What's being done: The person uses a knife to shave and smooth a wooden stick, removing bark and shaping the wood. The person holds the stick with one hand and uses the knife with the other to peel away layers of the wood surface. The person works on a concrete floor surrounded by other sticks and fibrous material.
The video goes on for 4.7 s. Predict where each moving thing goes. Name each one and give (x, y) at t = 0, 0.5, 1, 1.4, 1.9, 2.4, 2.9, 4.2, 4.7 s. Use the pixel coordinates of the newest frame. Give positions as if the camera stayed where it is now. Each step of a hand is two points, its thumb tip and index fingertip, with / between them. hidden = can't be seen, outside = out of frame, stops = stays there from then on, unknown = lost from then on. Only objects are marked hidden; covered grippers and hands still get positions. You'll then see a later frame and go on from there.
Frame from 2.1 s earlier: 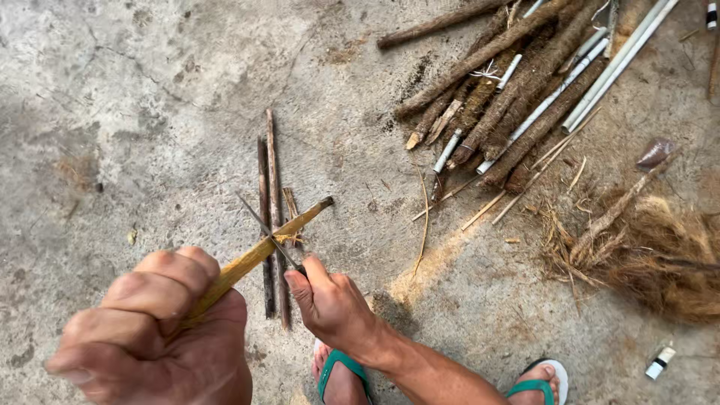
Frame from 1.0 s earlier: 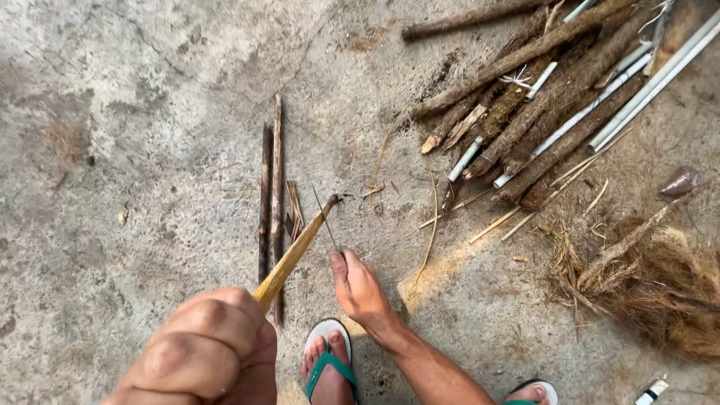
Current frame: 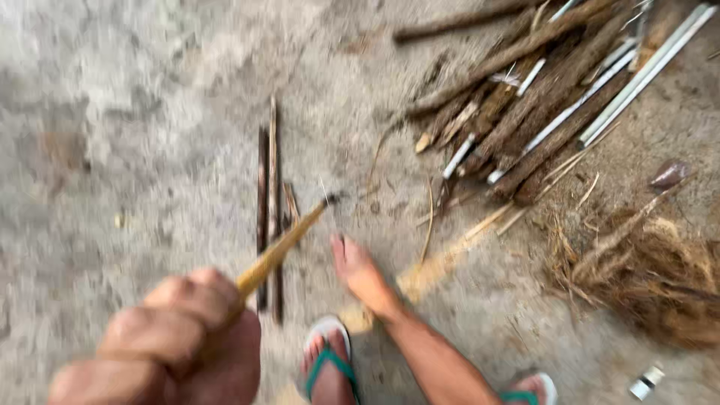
long flat yellowish wooden stick: (259, 271) (239, 266) (200, 234) (185, 198) (225, 237) (287, 259) (323, 299) (297, 336) (315, 335)
knife with black handle: (336, 228) (337, 219) (343, 219) (355, 215) (421, 198) (446, 170) (414, 187) (411, 191) (359, 229)
left hand: (172, 344)/(157, 365) (104, 371)/(174, 320) (274, 190)/(290, 201) (308, 190)/(306, 187) (322, 215)/(327, 207) (363, 241)/(356, 230) (375, 247)/(376, 253) (342, 256)/(341, 276) (357, 248)/(357, 263)
right hand: (333, 238)/(335, 246) (342, 236)/(341, 257) (348, 244)/(339, 240) (355, 240)/(348, 237) (386, 218)/(394, 216) (411, 200)/(415, 192) (418, 212)/(421, 208) (420, 202)/(426, 208) (378, 225)/(385, 227)

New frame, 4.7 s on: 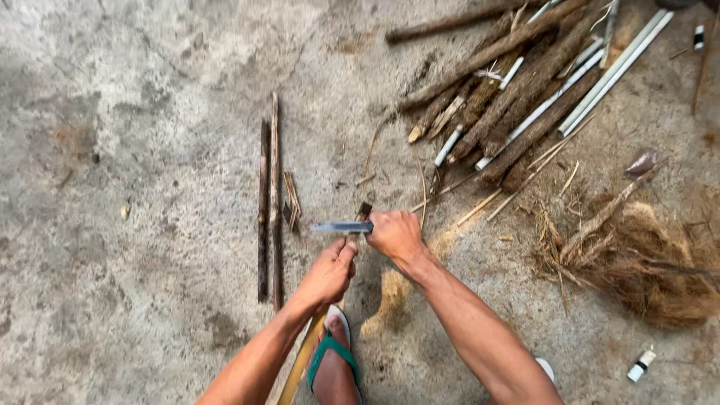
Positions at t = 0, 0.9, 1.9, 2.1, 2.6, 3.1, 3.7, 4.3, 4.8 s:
long flat yellowish wooden stick: (314, 330) (299, 327) (291, 345) (301, 343) (306, 332) (303, 338) (302, 341) (306, 342) (308, 337)
knife with black handle: (354, 227) (358, 221) (400, 194) (389, 214) (381, 222) (376, 199) (378, 199) (414, 197) (382, 211)
left hand: (354, 244)/(353, 259) (335, 244)/(336, 259) (327, 273)/(324, 291) (342, 262)/(338, 287) (339, 255)/(335, 274) (342, 260)/(339, 279) (345, 258)/(342, 269) (349, 263)/(346, 270) (353, 249)/(349, 261)
right hand: (373, 223)/(379, 225) (372, 205)/(383, 213) (417, 193)/(414, 192) (398, 217)/(399, 221) (395, 221)/(398, 227) (396, 212)/(395, 223) (399, 209)/(403, 218) (413, 202)/(417, 203) (397, 218)/(397, 224)

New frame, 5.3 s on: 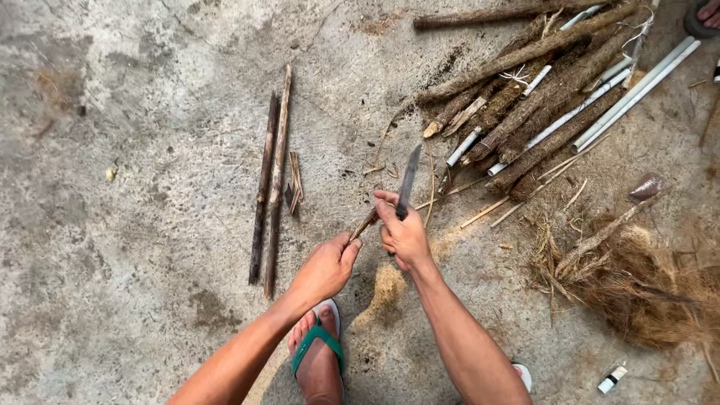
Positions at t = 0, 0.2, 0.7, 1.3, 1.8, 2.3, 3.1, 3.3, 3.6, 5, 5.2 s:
long flat yellowish wooden stick: (309, 304) (311, 313) (312, 306) (316, 317) (316, 319) (309, 314) (298, 312) (297, 313) (295, 318) (288, 306) (288, 311)
knife with black handle: (406, 191) (415, 178) (425, 181) (357, 236) (349, 243) (346, 222) (362, 203) (361, 203) (365, 203) (361, 186) (365, 195)
left hand: (357, 243)/(351, 248) (354, 235)/(356, 264) (354, 250)/(368, 262) (354, 241)/(350, 267) (353, 252)/(352, 271) (344, 244)/(348, 260) (337, 244)/(348, 248) (337, 244)/(346, 253) (333, 251)/(341, 259) (328, 238)/(332, 236) (330, 242)/(332, 229)
right hand: (383, 208)/(376, 202) (391, 189)/(377, 188) (413, 184)/(413, 179) (373, 240)/(379, 237) (368, 244)/(374, 243) (374, 217)/(377, 222) (384, 192)/(388, 203) (385, 190)/(391, 203) (389, 189)/(394, 202) (371, 208)/(371, 213) (365, 206)/(371, 208)

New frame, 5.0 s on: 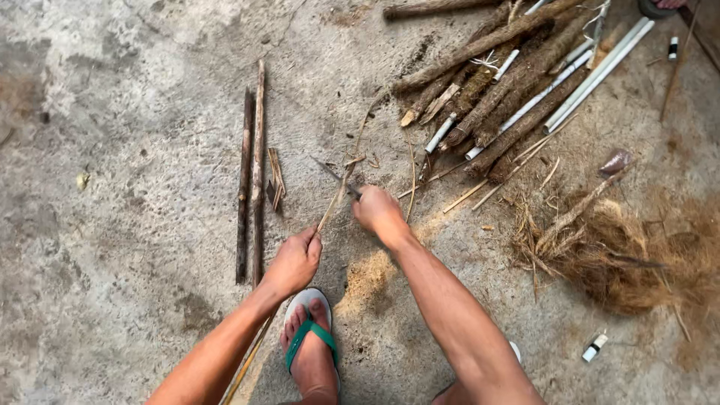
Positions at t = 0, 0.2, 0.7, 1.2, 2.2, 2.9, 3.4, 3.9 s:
long flat yellowish wooden stick: (277, 308) (277, 314) (279, 316) (281, 314) (317, 264) (341, 248) (341, 220) (336, 233)
knife with black handle: (345, 185) (350, 193) (352, 206) (414, 168) (423, 169) (476, 147) (352, 192) (373, 175)
left hand: (315, 238)/(318, 236) (317, 242)/(318, 229) (322, 242)/(319, 225) (320, 249)/(318, 232) (338, 252)/(338, 237) (342, 254)/(350, 243) (335, 233)/(346, 218) (334, 241)/(344, 229)
right hand: (356, 206)/(357, 211) (350, 204)/(356, 206) (350, 215)/(367, 189) (392, 178)/(387, 190) (391, 183)/(394, 183) (441, 150)/(443, 151) (366, 211)/(369, 186) (384, 194)/(390, 206)

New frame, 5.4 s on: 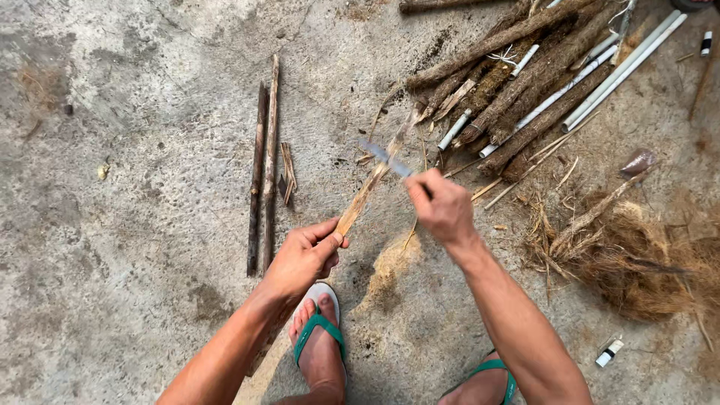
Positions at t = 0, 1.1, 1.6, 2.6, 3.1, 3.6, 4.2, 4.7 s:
long flat yellowish wooden stick: (338, 234) (339, 240) (334, 249) (318, 255) (324, 260) (335, 242) (260, 233) (193, 196)
knife with black handle: (399, 169) (381, 188) (421, 157) (454, 155) (463, 146) (471, 156) (435, 184) (381, 185)
left hand: (342, 235)/(354, 236) (338, 248)/(349, 233) (332, 255)/(339, 240) (318, 260)/(330, 261) (330, 264)/(333, 248) (337, 258)/(340, 248) (348, 230)/(340, 200) (311, 192)/(309, 184)
right hand: (405, 188)/(409, 197) (399, 204)/(402, 208) (435, 170)/(439, 185) (452, 168)/(454, 169) (433, 163)/(431, 156) (436, 167)/(437, 165) (407, 188)/(413, 195) (381, 212)/(383, 189)

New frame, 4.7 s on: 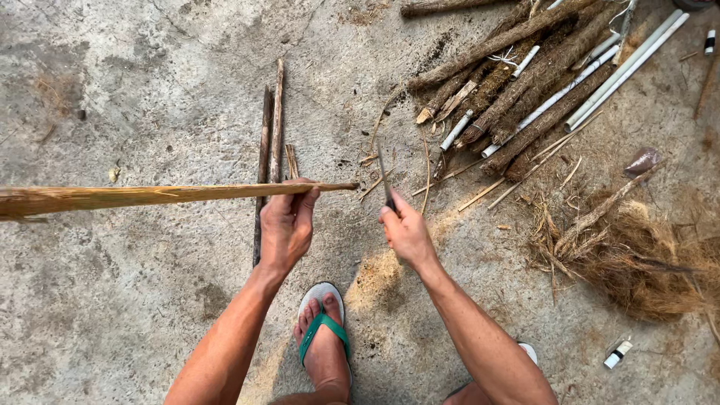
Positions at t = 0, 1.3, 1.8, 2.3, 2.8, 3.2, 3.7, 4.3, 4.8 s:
long flat yellowish wooden stick: (197, 194) (265, 82) (255, 80) (255, 77) (268, 76) (238, 77) (272, 93) (266, 100) (259, 70)
knife with black handle: (386, 186) (349, 184) (378, 200) (392, 181) (398, 166) (354, 193) (352, 177) (356, 182) (349, 181)
left hand: (315, 191)/(312, 183) (314, 153)/(320, 155) (317, 162)/(322, 157) (319, 164)/(324, 161) (319, 163)/(323, 157) (315, 160)/(315, 154) (322, 155)/(325, 148) (322, 157)/(325, 150) (316, 145)/(317, 140)
right hand: (385, 212)/(388, 190) (355, 217)/(355, 199) (377, 212)/(382, 182) (388, 217)/(388, 184) (399, 214)/(390, 202) (368, 216)/(358, 231) (365, 195)/(350, 211) (365, 192)/(358, 214) (362, 214)/(361, 238)

